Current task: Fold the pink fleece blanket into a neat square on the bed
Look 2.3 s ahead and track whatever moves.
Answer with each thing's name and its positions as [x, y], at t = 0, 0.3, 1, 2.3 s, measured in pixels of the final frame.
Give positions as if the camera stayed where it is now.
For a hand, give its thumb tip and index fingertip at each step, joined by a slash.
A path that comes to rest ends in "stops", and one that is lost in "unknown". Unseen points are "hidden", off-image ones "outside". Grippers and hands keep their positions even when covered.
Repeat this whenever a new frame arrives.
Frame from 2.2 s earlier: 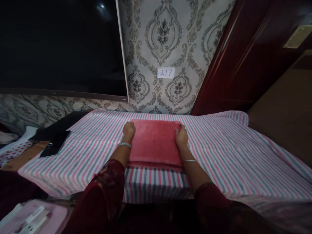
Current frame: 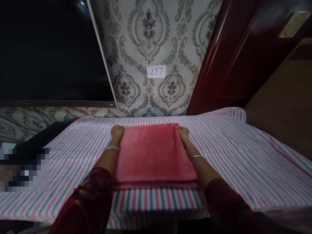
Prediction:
left hand: [122, 127]/[121, 129] [122, 127]/[121, 130] [115, 150]/[114, 156] [111, 174]/[112, 169]

